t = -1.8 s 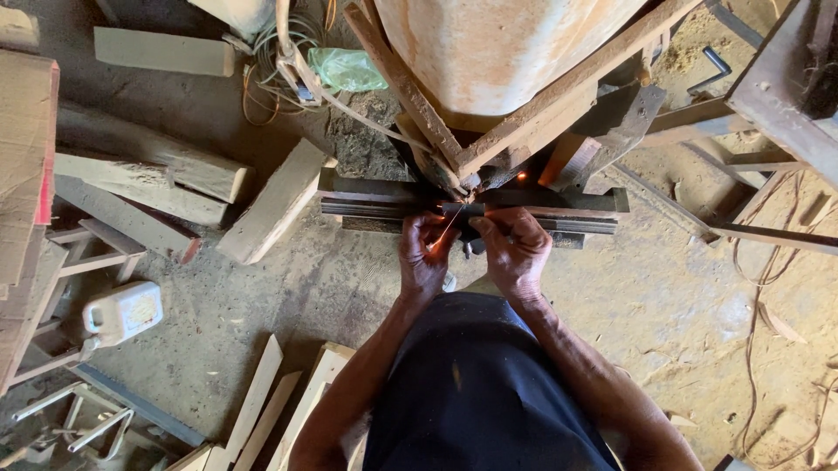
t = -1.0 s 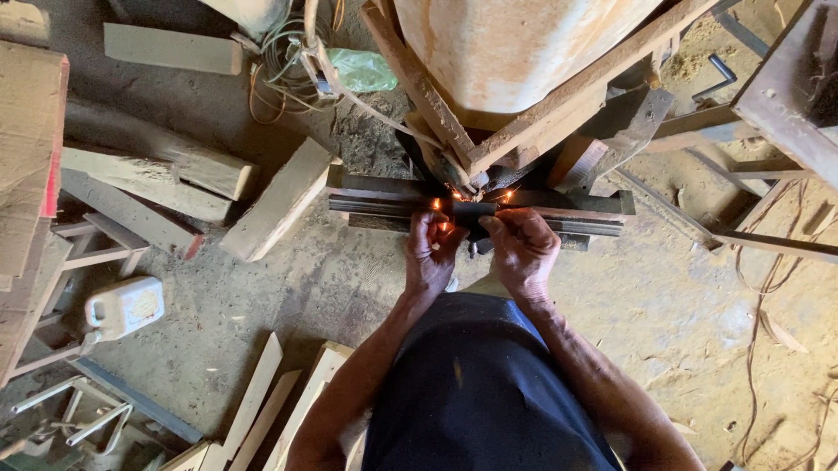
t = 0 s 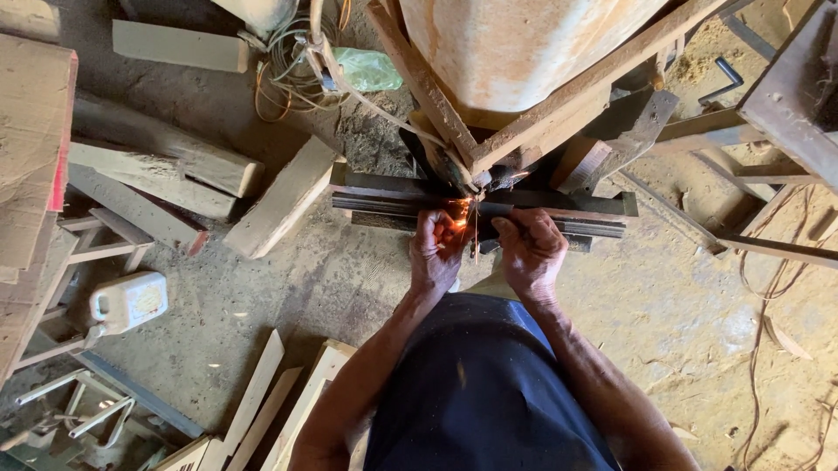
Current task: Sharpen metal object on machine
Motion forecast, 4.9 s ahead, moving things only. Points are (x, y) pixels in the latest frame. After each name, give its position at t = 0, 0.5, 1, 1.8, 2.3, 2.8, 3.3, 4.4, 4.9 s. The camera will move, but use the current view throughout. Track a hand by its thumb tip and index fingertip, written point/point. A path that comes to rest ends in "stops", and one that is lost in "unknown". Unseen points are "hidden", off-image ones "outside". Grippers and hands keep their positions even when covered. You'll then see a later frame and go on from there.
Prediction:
small flat metal blade: (491, 216) (494, 216) (492, 216) (472, 213) (464, 213) (458, 212) (457, 212) (459, 211) (470, 213)
left hand: (475, 228)/(450, 226) (475, 226)/(449, 228) (474, 227)/(450, 228) (466, 227)/(447, 231) (460, 228)/(445, 233) (455, 231)/(442, 234) (458, 230)/(445, 232) stops
right hand: (498, 217)/(506, 218) (502, 219)/(509, 221) (500, 218)/(508, 220) (486, 215)/(493, 213) (477, 216)/(487, 213) (474, 213)/(484, 211) (473, 214)/(482, 213) (476, 214)/(483, 212) (486, 217)/(493, 215)

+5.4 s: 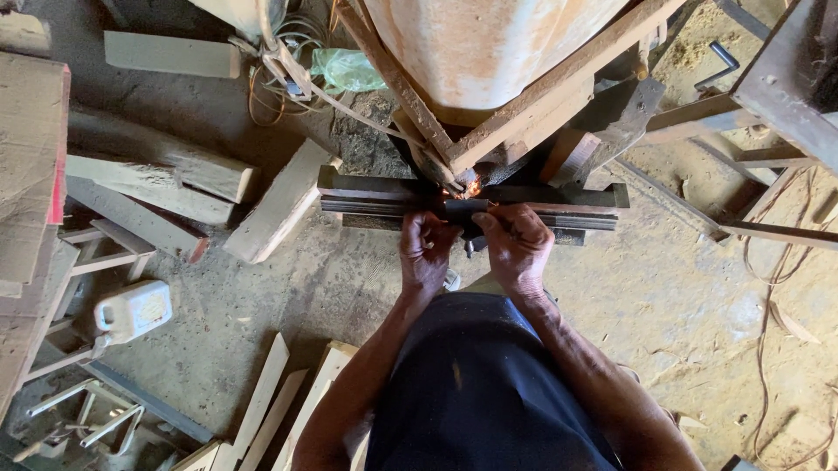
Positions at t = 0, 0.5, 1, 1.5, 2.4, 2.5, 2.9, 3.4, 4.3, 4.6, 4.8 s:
small flat metal blade: (466, 212) (474, 212) (480, 212) (484, 211) (484, 210) (484, 210) (483, 211) (476, 212) (468, 212) stops

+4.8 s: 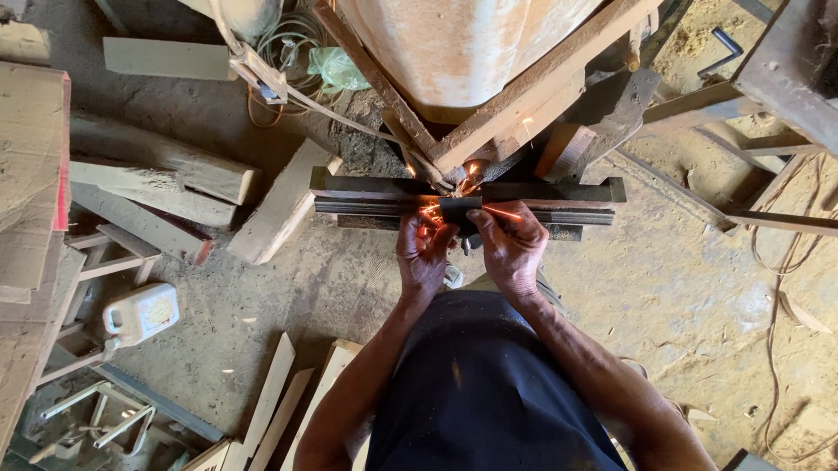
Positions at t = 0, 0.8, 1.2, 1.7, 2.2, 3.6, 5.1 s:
small flat metal blade: (460, 211) (454, 209) (451, 208) (449, 206) (447, 207) (440, 211) (670, 425)
left hand: (456, 222)/(436, 229) (452, 223)/(437, 226) (450, 223)/(434, 229) (449, 220)/(432, 235) (448, 222)/(435, 231) (450, 227)/(434, 226) (625, 442)/(657, 401)
right hand: (471, 207)/(481, 209) (469, 208)/(477, 210) (468, 208)/(476, 210) (466, 210)/(474, 209) (466, 211)/(474, 209) (460, 215)/(468, 218) outside

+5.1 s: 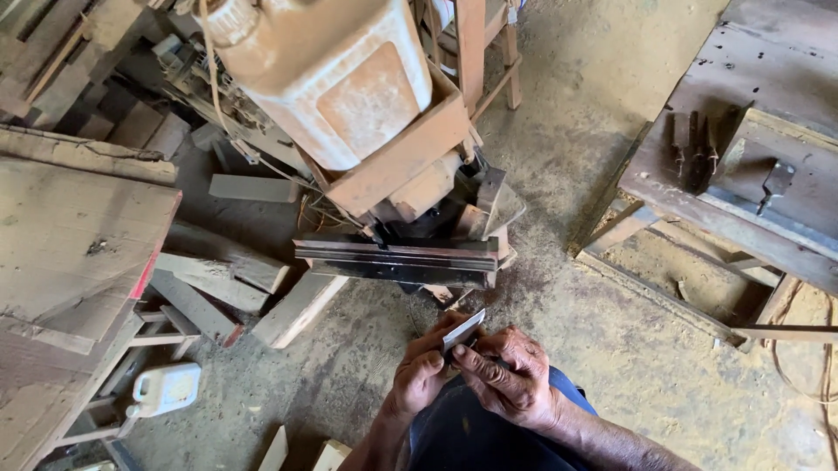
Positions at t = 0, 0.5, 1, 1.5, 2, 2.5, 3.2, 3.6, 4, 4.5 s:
small flat metal blade: (462, 332) (477, 331) (488, 325) (478, 313) (481, 309) (477, 310) (423, 262) (417, 224) (410, 226) (392, 225)
left hand: (440, 354)/(475, 333) (457, 362)/(484, 325) (467, 357)/(484, 309) (460, 338)/(481, 311) (461, 333)/(487, 315) (481, 342)/(470, 294) (427, 272)/(419, 256) (406, 237)/(400, 236) (400, 235)/(395, 236) (390, 236)/(387, 240)
right hand: (463, 366)/(459, 350) (481, 374)/(476, 351) (490, 369)/(485, 345) (483, 359)/(482, 334) (485, 352)/(483, 329) (485, 357)/(488, 326) (442, 265)/(442, 264) (426, 226)/(426, 230) (418, 223)/(420, 224) (398, 221)/(401, 221)

